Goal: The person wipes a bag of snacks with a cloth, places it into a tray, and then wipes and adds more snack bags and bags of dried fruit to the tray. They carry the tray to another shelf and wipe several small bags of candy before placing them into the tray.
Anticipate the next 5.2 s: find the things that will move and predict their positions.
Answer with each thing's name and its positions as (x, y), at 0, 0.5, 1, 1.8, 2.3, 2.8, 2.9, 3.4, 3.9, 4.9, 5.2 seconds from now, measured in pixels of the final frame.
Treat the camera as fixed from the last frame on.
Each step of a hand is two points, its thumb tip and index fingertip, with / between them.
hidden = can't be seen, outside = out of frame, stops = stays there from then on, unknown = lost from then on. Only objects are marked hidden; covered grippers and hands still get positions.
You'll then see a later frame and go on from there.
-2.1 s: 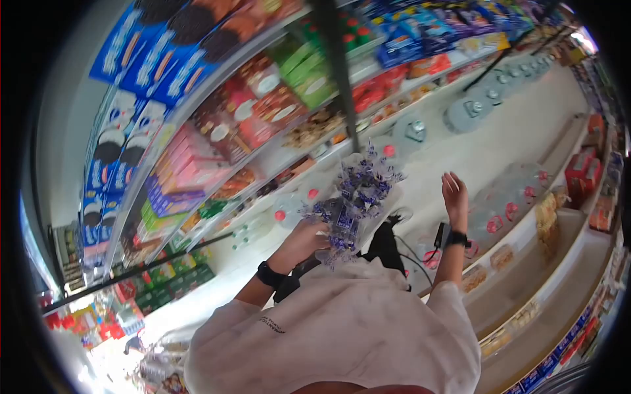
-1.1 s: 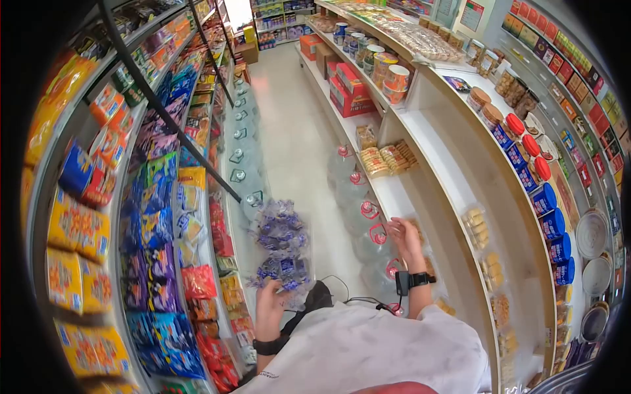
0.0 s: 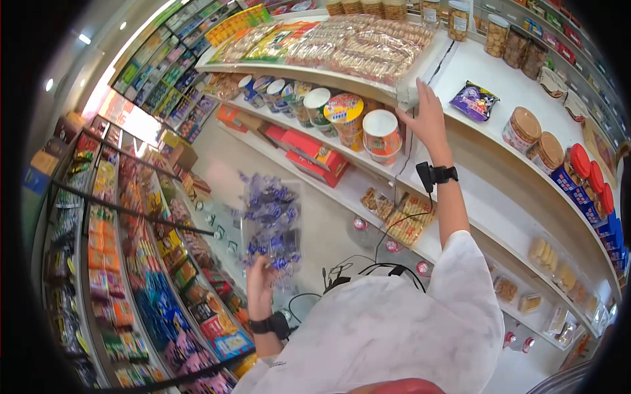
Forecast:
clear plastic tray of blue snack bags: (273, 225) (320, 75) (362, 38) (354, 40) stops
grey cloth: (407, 97) (431, 111) (377, 210) (352, 275) (357, 236) (331, 180) (332, 185) (325, 154) (351, 164) (307, 118) (307, 117)
left hand: (266, 259)/(266, 255) (289, 90)/(297, 88) (332, 54)/(346, 56) (302, 75)/(313, 74) (215, 107)/(217, 106) (260, 80)/(262, 83) (255, 72)/(257, 74) (286, 42)/(289, 35) (323, 24)/(321, 16) (306, 91)/(311, 86) (302, 89)/(306, 87)
right hand: (403, 107)/(421, 79) (442, 115)/(449, 117) (368, 237)/(391, 239) (346, 292)/(363, 285) (354, 246)/(366, 240) (324, 185)/(337, 185) (329, 190)/(340, 186) (324, 158)/(338, 157) (350, 171)/(367, 172) (308, 107)/(318, 105) (305, 108)/(312, 110)

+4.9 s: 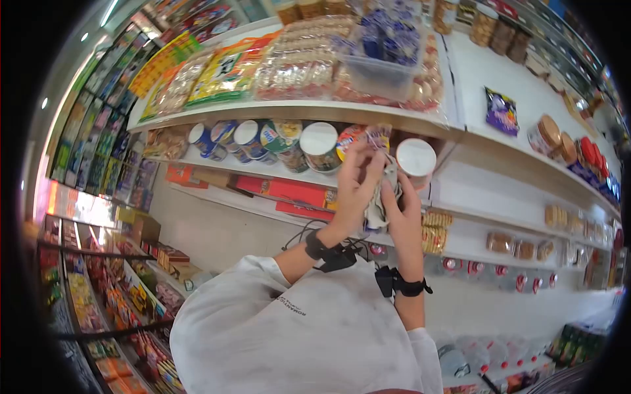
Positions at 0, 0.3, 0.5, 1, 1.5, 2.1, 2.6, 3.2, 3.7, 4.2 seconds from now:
grey cloth: (383, 197) (378, 193) (371, 204) (367, 226) (286, 179) (260, 157) (270, 159) (303, 175) (362, 249) (394, 253)
small blue and clear snack bag: (375, 182) (369, 185) (363, 175) (356, 186) (293, 152) (237, 149) (276, 145) (296, 161) (339, 211) (390, 218)
left hand: (380, 157)/(376, 145) (370, 154)/(366, 146) (361, 152)/(358, 145) (352, 153)/(351, 147) (278, 125)/(284, 114) (221, 121)/(229, 119) (266, 145)/(280, 135) (292, 152)/(322, 152) (343, 176)/(371, 184) (398, 235)/(402, 238)
right hand: (384, 182)/(387, 170) (374, 181)/(377, 178) (368, 198)/(371, 188) (370, 210)/(364, 210) (280, 176)/(289, 165) (264, 153)/(274, 149) (267, 163)/(275, 141) (295, 181)/(316, 159) (356, 242)/(366, 236) (386, 259)/(402, 248)

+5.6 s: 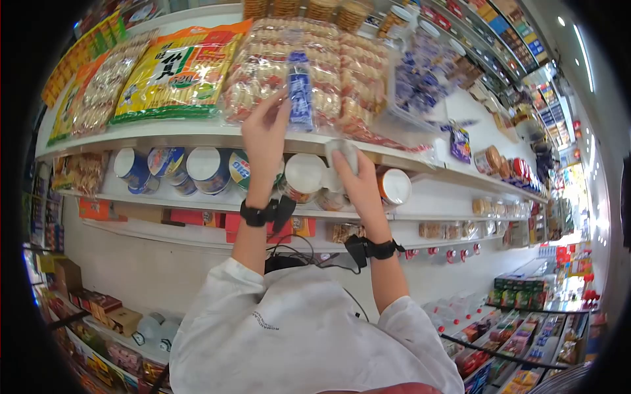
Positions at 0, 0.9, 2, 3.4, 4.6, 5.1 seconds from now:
grey cloth: (341, 161) (375, 210) (424, 227) (386, 198) (400, 253) (405, 303)
small blue and clear snack bag: (300, 94) (289, 86) stops
small blue and clear snack bag: hidden hidden hidden (367, 194) (392, 232) (434, 280)
left hand: (293, 105)/(289, 91) (285, 113)/(289, 109) (442, 114)/(443, 106) (384, 182)/(381, 170) (398, 229)/(391, 212) (436, 286)/(431, 251)
right hand: (338, 155)/(336, 150) (402, 204)/(382, 192) (439, 227)/(428, 211) (370, 203)/(373, 194) (397, 255)/(385, 240) (425, 281)/(409, 272)

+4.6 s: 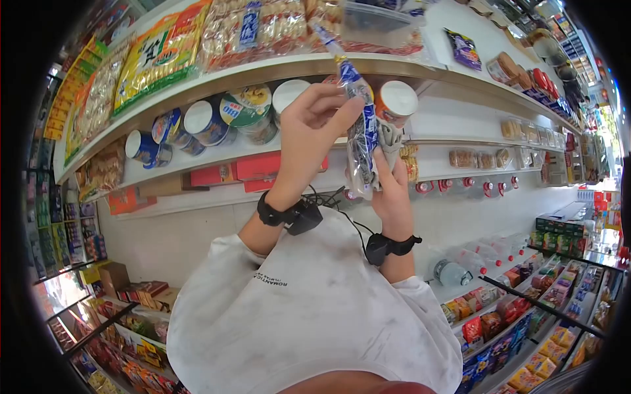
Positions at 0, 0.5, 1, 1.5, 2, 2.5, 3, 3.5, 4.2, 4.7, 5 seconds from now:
grey cloth: (385, 148) (406, 216) (415, 196) (254, 156) (233, 142) (261, 101) (272, 32) (287, 23) (337, 14) outside outside
small blue and clear snack bag: (361, 118) (416, 166) (384, 164) (235, 113) (223, 127) (254, 79) (257, 8) (259, 13) (264, 22) stops
left hand: (356, 106)/(349, 92) (433, 182)/(413, 132) (403, 180)/(381, 134) (232, 124)/(235, 99) (201, 115)/(221, 108) (238, 108)/(231, 84) (250, 47)/(240, 19) (256, 45)/(256, 25) (265, 41)/(257, 21) (226, 41)/(200, 20) (217, 67)/(208, 44)
right hand: (378, 148)/(365, 135) (428, 185)/(403, 173) (403, 203)/(400, 178) (266, 163)/(250, 122) (221, 145)/(228, 132) (245, 114)/(258, 102) (264, 49)/(283, 22) (263, 39)/(267, 17) (323, 35)/outside (346, 9)/outside (350, 5)/outside

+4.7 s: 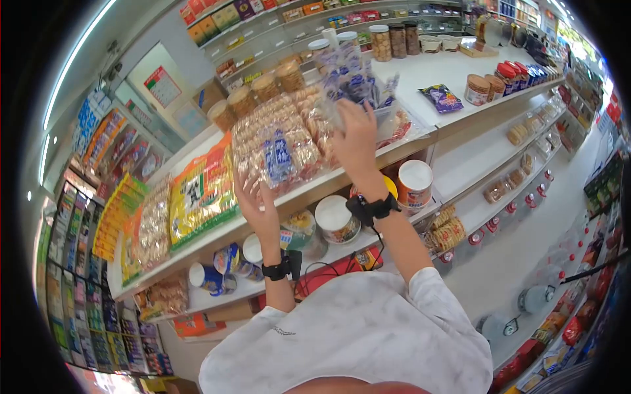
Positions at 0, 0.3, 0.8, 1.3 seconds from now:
grey cloth: (332, 112) (339, 120) (365, 74) (345, 91)
left hand: (264, 183)/(237, 169) (265, 205)/(251, 188) (263, 226)/(254, 212) (313, 212)/(284, 185)
right hand: (339, 129)/(337, 107) (340, 128)/(341, 104) (355, 69)/(360, 67) (334, 87)/(339, 84)

